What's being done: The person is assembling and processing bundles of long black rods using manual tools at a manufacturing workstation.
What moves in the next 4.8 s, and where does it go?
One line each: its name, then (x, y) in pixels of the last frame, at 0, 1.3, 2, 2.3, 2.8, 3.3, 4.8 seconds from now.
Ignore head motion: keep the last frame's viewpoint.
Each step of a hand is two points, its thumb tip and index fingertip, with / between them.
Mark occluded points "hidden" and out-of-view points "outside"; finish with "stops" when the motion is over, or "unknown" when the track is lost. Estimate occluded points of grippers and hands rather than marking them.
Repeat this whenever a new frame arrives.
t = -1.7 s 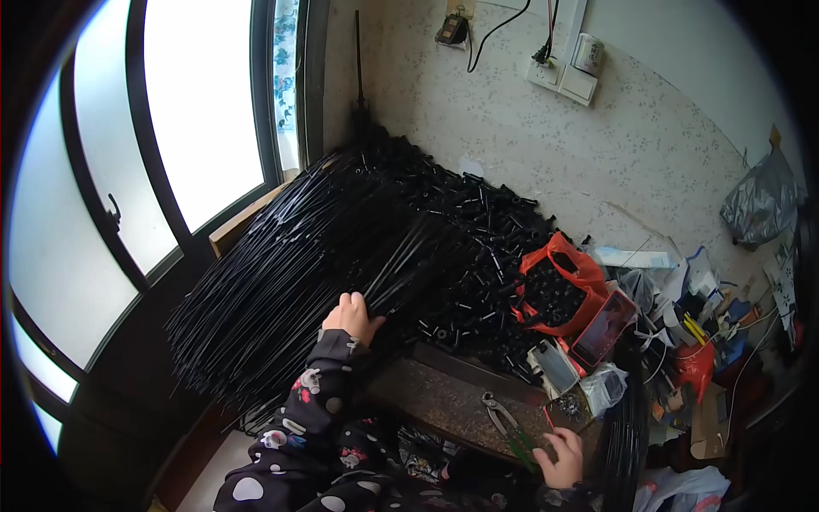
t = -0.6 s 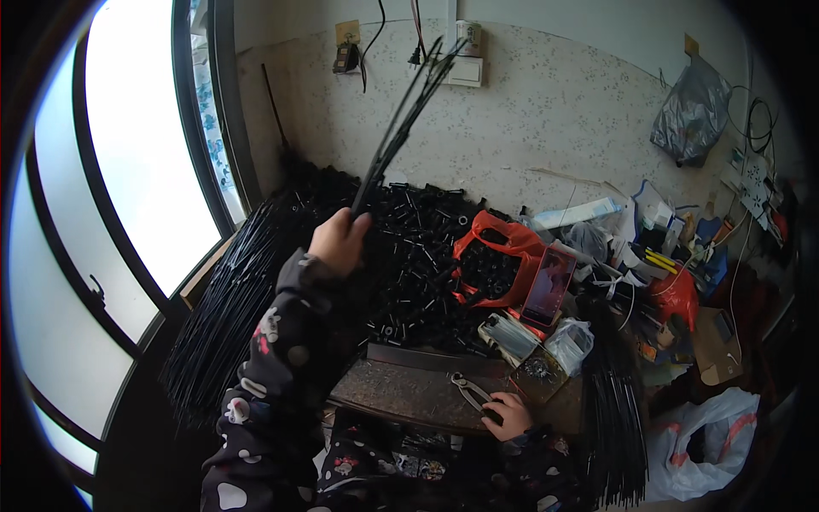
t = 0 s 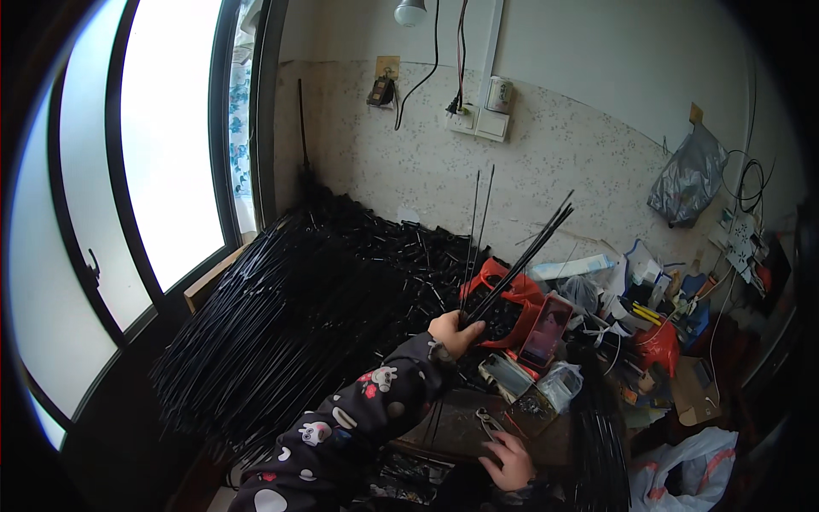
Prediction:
bundle of long black rods: (476, 311) (438, 333) (466, 333) (464, 426) (443, 421) (440, 425) (453, 387)
left hand: (483, 322)/(475, 322) (427, 336)/(436, 340) (481, 365)/(489, 363) (455, 474)/(466, 469) (439, 447)/(442, 412) (434, 470)/(454, 463) (464, 434)/(476, 425)
right hand: (483, 459)/(488, 440) (459, 397)/(466, 382) (437, 460)/(435, 450) (484, 398)/(452, 406) (529, 404)/(460, 424) (488, 372)/(466, 367) (503, 378)/(502, 374)

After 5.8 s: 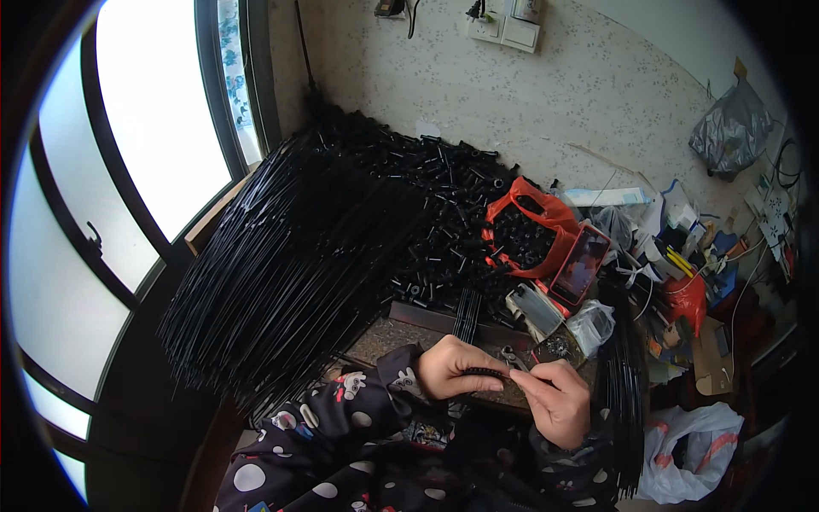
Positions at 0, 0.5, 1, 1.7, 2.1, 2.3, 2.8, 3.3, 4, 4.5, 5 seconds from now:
bundle of long black rods: (466, 335) (463, 333) (460, 334) (453, 352) stops
left hand: (497, 387)/(508, 370) (498, 395)/(512, 374) (492, 400)/(503, 382) (436, 413)/(458, 372) (435, 420)/(452, 377) (436, 418)/(453, 377) (434, 412)/(452, 378) (435, 420)/(453, 378) stops
right hand: (527, 387)/(521, 372) (525, 385)/(520, 374) (504, 386)/(497, 371) (521, 318)/(519, 313) (538, 316)/(539, 312) (538, 316)/(540, 311) (487, 328)/(484, 323) (482, 328)/(478, 323) (495, 324)/(488, 321) (492, 325)/(486, 322) (503, 308)/(506, 299)

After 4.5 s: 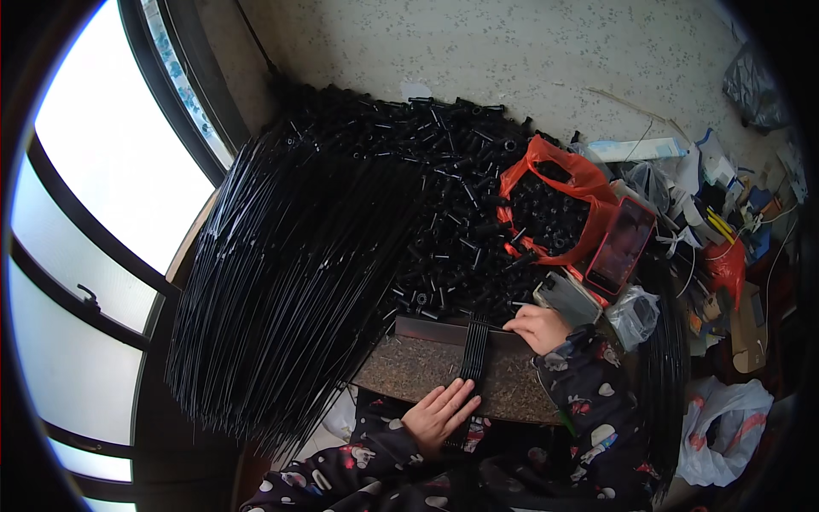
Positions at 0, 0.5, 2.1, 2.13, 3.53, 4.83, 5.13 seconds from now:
bundle of long black rods: (472, 365) (475, 363) (475, 377) (476, 378) (477, 477) (476, 433) (488, 443)
thin metal wire: (494, 329) hidden (492, 332) (490, 332) hidden hidden (506, 393)
left hand: (460, 446)/(477, 396) (457, 440)/(478, 394) (453, 446)/(477, 407) (453, 446)/(477, 407) (484, 450)/(507, 419) (509, 401)/(512, 372) (532, 322)/(533, 283)
right hand: (520, 328)/(512, 325) (532, 306)/(535, 295) (511, 331)/(504, 326) (511, 331)/(503, 326) outside (496, 405)/(484, 396) (513, 397)/(500, 395)

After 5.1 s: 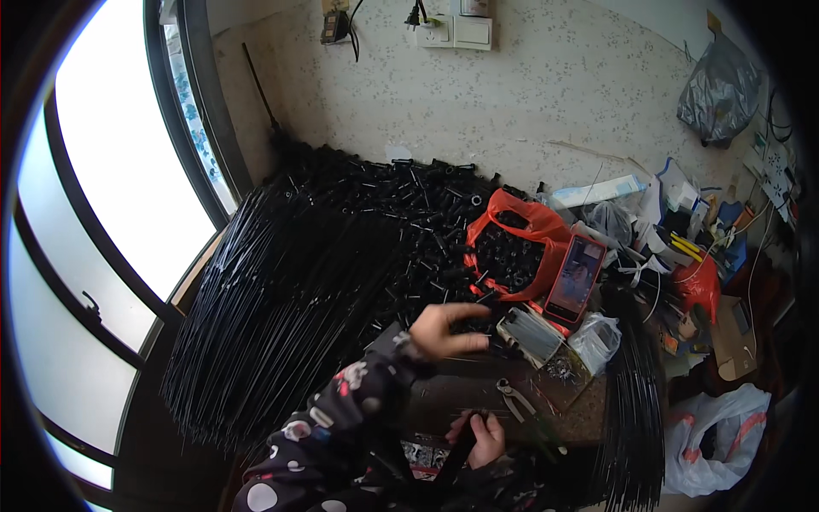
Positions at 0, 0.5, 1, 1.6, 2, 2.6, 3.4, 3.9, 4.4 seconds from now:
bundle of long black rods: (457, 458) (460, 451) (454, 462) (448, 464) (431, 472) stops
short black plastic hub: hidden hidden hidden (417, 410) (426, 424) (426, 425) (423, 431) stops
long black plastic sleeve: hidden hidden hidden (397, 400) (386, 418) (385, 419) (384, 433) (384, 429) (377, 401)
thin metal wire: (471, 412) (470, 405) (464, 417) (446, 421) (444, 429) (443, 428) (438, 429) (441, 429) (445, 428)
left hand: (484, 342)/(485, 311) (417, 292)/(417, 283) (410, 334)/(408, 331) (422, 412)/(421, 405) (415, 432)/(427, 419) (417, 434)/(425, 423) (418, 446)/(421, 429) (411, 446)/(416, 436) (417, 424)/(429, 403)
right hand: (477, 415)/(466, 414) (474, 407)/(465, 408) (470, 420)/(463, 420) (461, 423)/(458, 421) (439, 436)/(445, 429) (439, 435)/(446, 428) (433, 437)/(437, 432) (425, 452)/(415, 433) (426, 446)/(421, 440)

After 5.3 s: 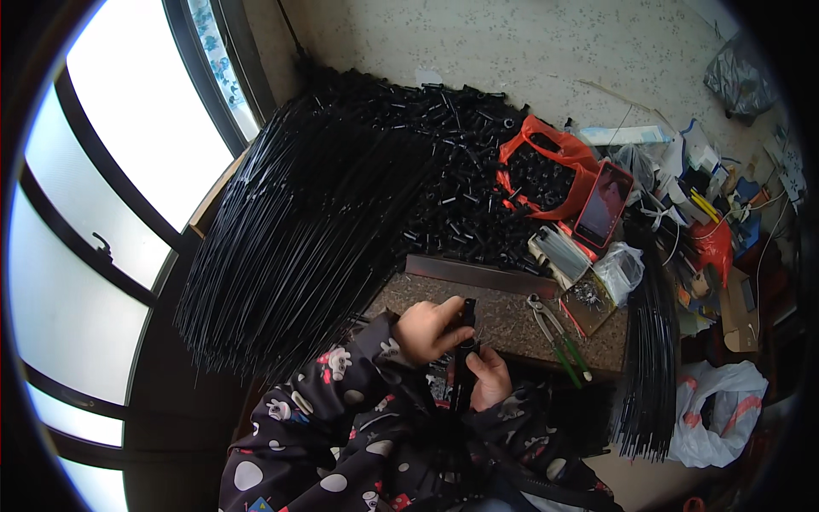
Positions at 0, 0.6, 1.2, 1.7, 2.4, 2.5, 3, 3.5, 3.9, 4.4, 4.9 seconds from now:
bundle of long black rods: (462, 384) (463, 401) (477, 423) (467, 370) (456, 361) (455, 357) (455, 351) (465, 351) (453, 318) (415, 295) (414, 316)
green-handled pincers: (555, 335) (555, 335) (555, 335) (555, 335) (555, 335) (555, 335) (553, 333) (551, 332) (538, 331) (537, 353) (502, 396)
short black plastic hub: (468, 343) (469, 362) hidden hidden hidden hidden hidden hidden hidden hidden hidden
long black plastic sleeve: (467, 315) (475, 337) (483, 335) (490, 332) (468, 322) (465, 317) (461, 335) (477, 352) (471, 302) (435, 280) (436, 297)
left hand: (463, 330)/(466, 308) (463, 372)/(465, 343) (463, 385)/(472, 369) (491, 369)/(485, 342) (473, 366)/(477, 341) (474, 364)/(476, 337) (476, 365)/(477, 352) (488, 375)/(496, 340) (493, 378)/(468, 252) (471, 367)/(402, 231) (448, 413)/(430, 247)
right hand: (469, 356)/(466, 354) (470, 369)/(464, 361) (473, 402)/(464, 391) (491, 358)/(498, 352) (464, 359)/(477, 351) (464, 358)/(477, 352) (474, 352)/(483, 344) (544, 365)/(557, 346) (554, 392)/(560, 382) (558, 415)/(572, 402) (519, 438)/(511, 425)

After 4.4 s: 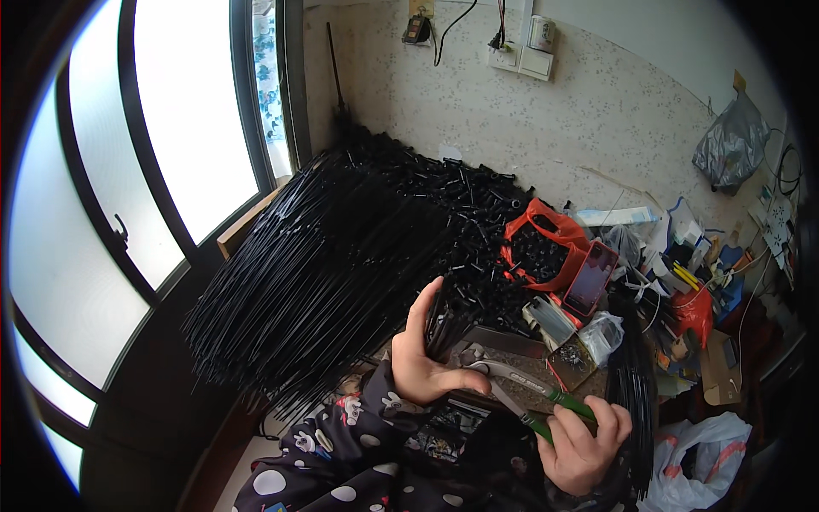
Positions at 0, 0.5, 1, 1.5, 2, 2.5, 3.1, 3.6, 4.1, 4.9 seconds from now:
bundle of long black rods: (443, 330) (445, 343) (453, 351) (457, 346) (451, 347) (431, 342) (415, 343) (424, 344) (429, 331) (440, 337)
green-handled pincers: (527, 394) (494, 431) (490, 431) (484, 431) (487, 426) (488, 407) (522, 373) (496, 394) (519, 375) (465, 414)
long black plastic sleeve: (459, 320) (462, 330) (471, 334) (482, 333) (473, 334) (441, 319) (419, 324) (435, 333) (434, 309) (450, 322)
left hand: (482, 386)/(435, 282) (467, 416)/(459, 295) (466, 420)/(480, 315) (474, 417)/(481, 314) (478, 395)/(480, 326) (488, 369)/(480, 324) (440, 361)/(445, 344) (448, 367)/(449, 343) (444, 347)/(450, 342) (463, 354)/(467, 337)
right hand: (546, 437)/(558, 424) (513, 457)/(504, 451) (490, 483)/(472, 467) (474, 472)/(461, 447) (488, 443)/(469, 436) (473, 428)/(481, 415) (522, 434)/(524, 413) (522, 434)/(525, 419) (557, 405)/(558, 397) (488, 464)/(469, 450)

